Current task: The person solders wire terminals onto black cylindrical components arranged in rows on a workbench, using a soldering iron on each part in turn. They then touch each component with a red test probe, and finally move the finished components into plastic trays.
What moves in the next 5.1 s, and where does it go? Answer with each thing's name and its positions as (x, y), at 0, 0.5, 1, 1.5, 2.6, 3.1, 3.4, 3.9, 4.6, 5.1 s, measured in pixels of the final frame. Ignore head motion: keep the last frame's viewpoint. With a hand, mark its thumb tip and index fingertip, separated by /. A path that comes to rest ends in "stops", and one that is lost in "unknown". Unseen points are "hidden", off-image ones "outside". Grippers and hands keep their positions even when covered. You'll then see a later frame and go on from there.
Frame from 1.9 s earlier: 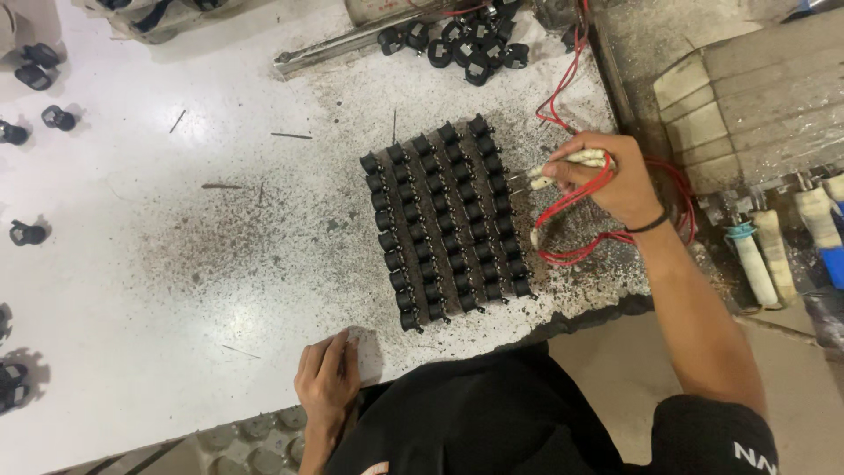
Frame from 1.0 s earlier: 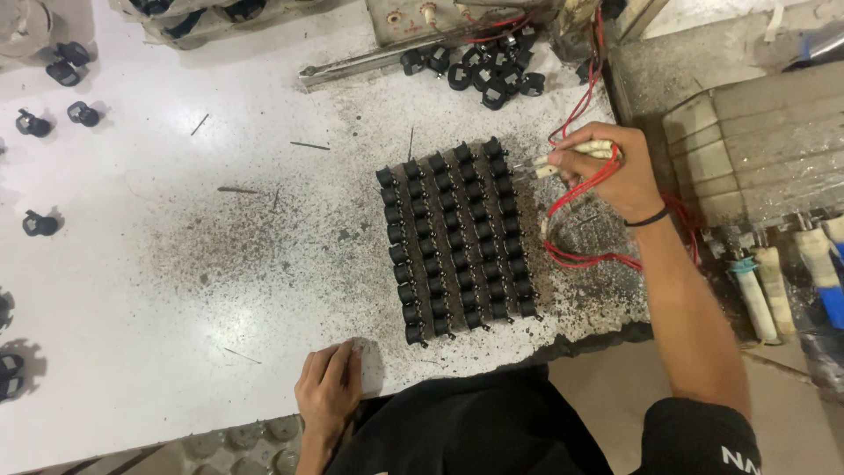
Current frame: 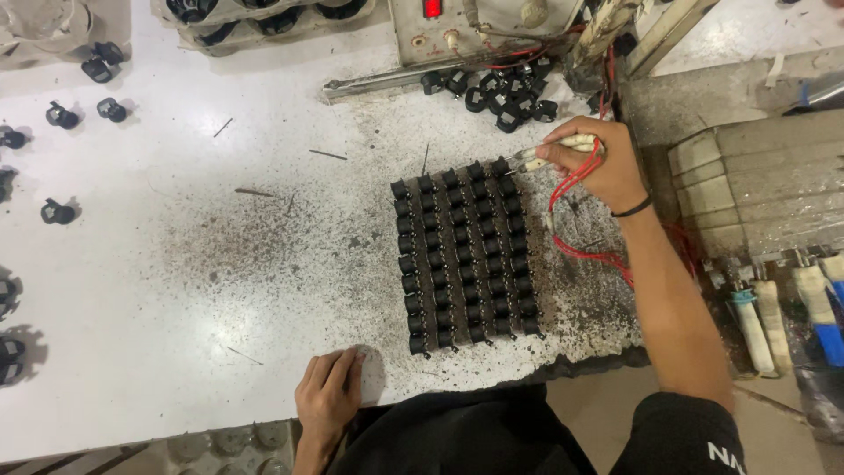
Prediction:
white two-pronged test probe with red leads: (559, 150) (532, 153) (531, 171) (540, 196) (563, 238) (550, 241) (560, 262) (560, 283) (561, 306) (565, 329)
right hand: (542, 153)/(548, 147) (515, 158)/(519, 153) (514, 173)/(518, 168) (527, 199)/(532, 191) (547, 239)/(553, 229) (538, 243)/(547, 233) (546, 264)/(550, 252) (551, 287)/(555, 276) (545, 307)/(550, 297) (551, 334)/(558, 322)

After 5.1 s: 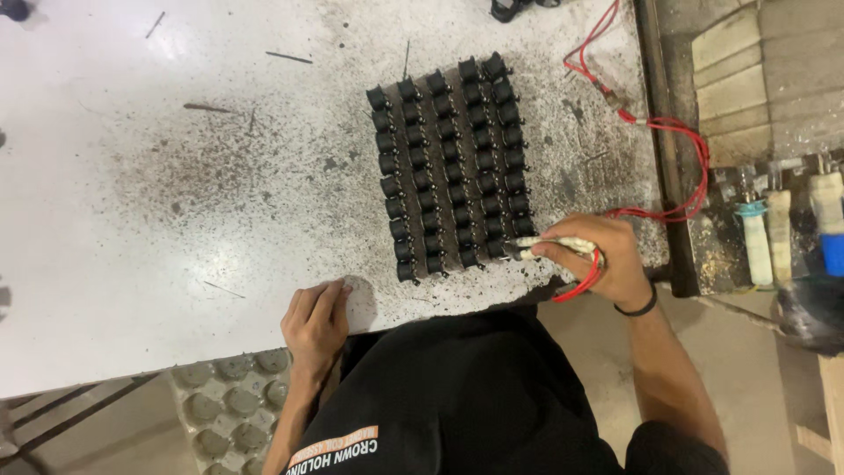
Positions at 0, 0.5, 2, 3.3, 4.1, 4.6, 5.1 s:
white two-pronged test probe with red leads: (557, 245) (548, 262) (522, 204) (516, 185) (513, 138) (504, 138) (504, 117)
right hand: (542, 251)/(549, 239) (532, 272)/(536, 254) (503, 214)/(512, 197) (495, 191)/(504, 175) (491, 151)/(502, 133) (482, 149)/(493, 133) (484, 127)/(493, 113)

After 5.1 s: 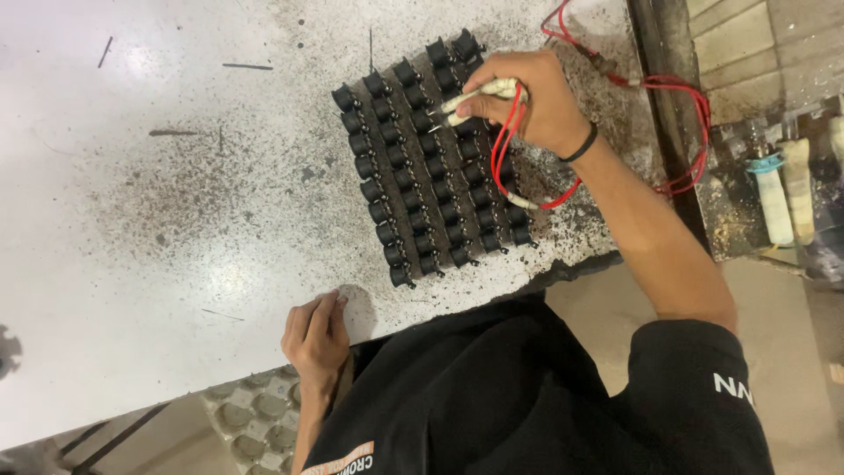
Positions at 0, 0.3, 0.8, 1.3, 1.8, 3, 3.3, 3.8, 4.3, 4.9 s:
white two-pronged test probe with red leads: (481, 96) (486, 88) (478, 92) (488, 66) (482, 58) (462, 45) (434, 48) (443, 77) (439, 78) (432, 81)
right hand: (462, 110)/(470, 93) (465, 100)/(473, 86) (459, 106)/(466, 91) (469, 80)/(477, 66) (461, 71)/(470, 55) (443, 53)/(452, 41) (410, 60)/(422, 48) (421, 86)/(431, 68) (417, 92)/(426, 76) (412, 98)/(421, 82)

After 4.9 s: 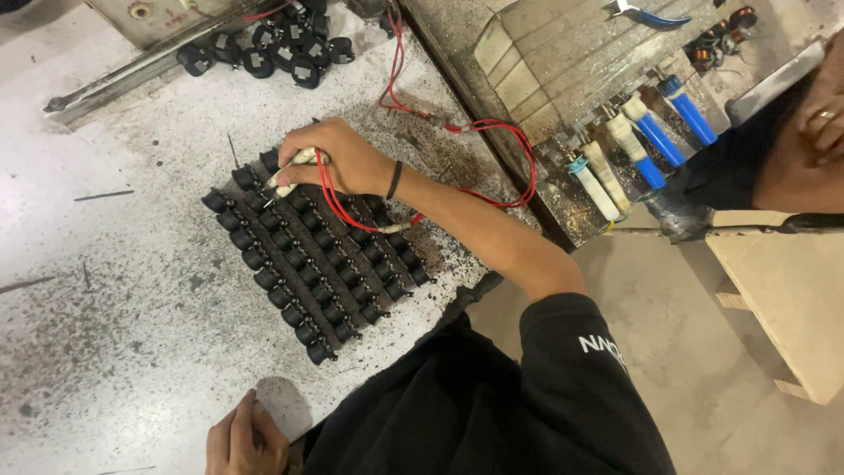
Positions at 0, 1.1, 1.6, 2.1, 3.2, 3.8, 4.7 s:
white two-pronged test probe with red leads: (295, 168) (305, 166) (322, 183) (335, 203) (345, 228) (359, 242) (380, 269)
left hand: (253, 406)/(249, 396) (263, 400)/(259, 387) (264, 403)/(259, 389) (264, 403)/(259, 389) (273, 397)/(262, 398) stops
right hand: (280, 186)/(286, 171) (290, 178)/(293, 165) (309, 195)/(310, 181) (321, 217)/(326, 200) (335, 241)/(337, 225) (345, 253)/(344, 239) (372, 281)/(369, 263)

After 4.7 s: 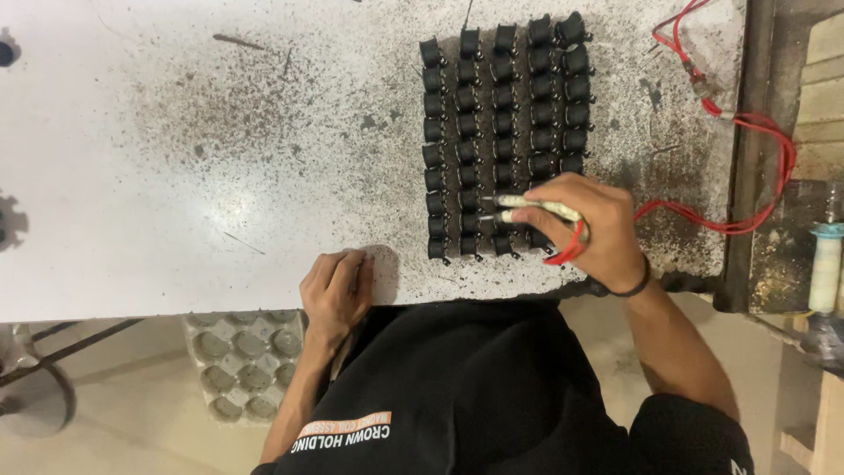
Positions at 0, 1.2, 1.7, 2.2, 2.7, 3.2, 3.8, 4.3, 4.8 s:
white two-pronged test probe with red leads: (538, 208) (529, 250) (530, 259) (493, 253) (505, 227) (505, 204) (515, 178) (494, 174) (496, 145)
right hand: (522, 214)/(531, 196) (512, 257)/(522, 243) (511, 270)/(519, 250) (475, 260)/(480, 246) (490, 236)/(498, 217) (488, 215)/(498, 197) (494, 188)/(506, 166) (474, 182)/(482, 166) (474, 153)/(485, 136)

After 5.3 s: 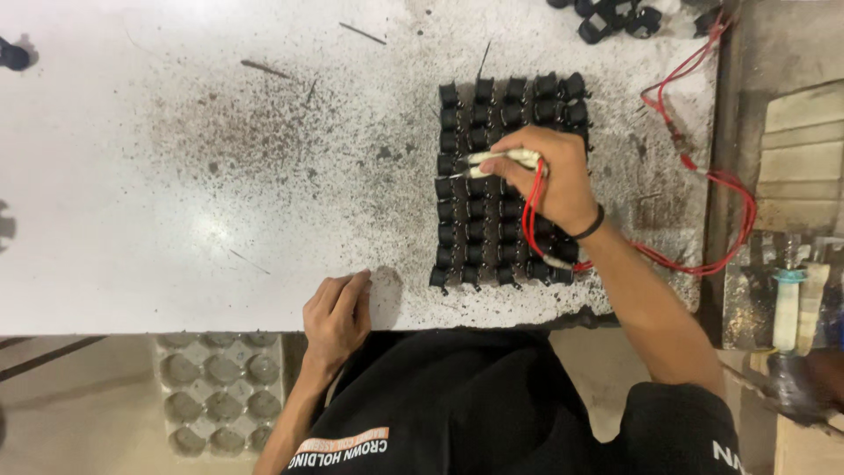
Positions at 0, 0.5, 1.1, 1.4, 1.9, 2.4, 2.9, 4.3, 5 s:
white two-pronged test probe with red leads: (504, 160) (515, 140) (503, 138) (524, 107) (507, 109) (505, 84) (679, 47) hidden hidden
long thin solder wire: hidden hidden hidden hidden hidden hidden hidden (331, 263) (287, 205)
left hand: (361, 287)/(367, 274) (363, 285)/(367, 273) (364, 282)/(366, 270) (363, 285)/(365, 271) (363, 283)/(365, 269) (359, 285)/(365, 267) (351, 282)/(355, 269) (342, 273)/(327, 242) (241, 284)/(231, 283)
right hand: (489, 165)/(498, 151) (496, 143)/(506, 133) (483, 145)/(496, 130) (504, 111)/(515, 99) (492, 116)/(500, 101) (487, 90)/(495, 79) (663, 66)/(680, 35) (364, 286)/(350, 273) (328, 145)/(311, 134)

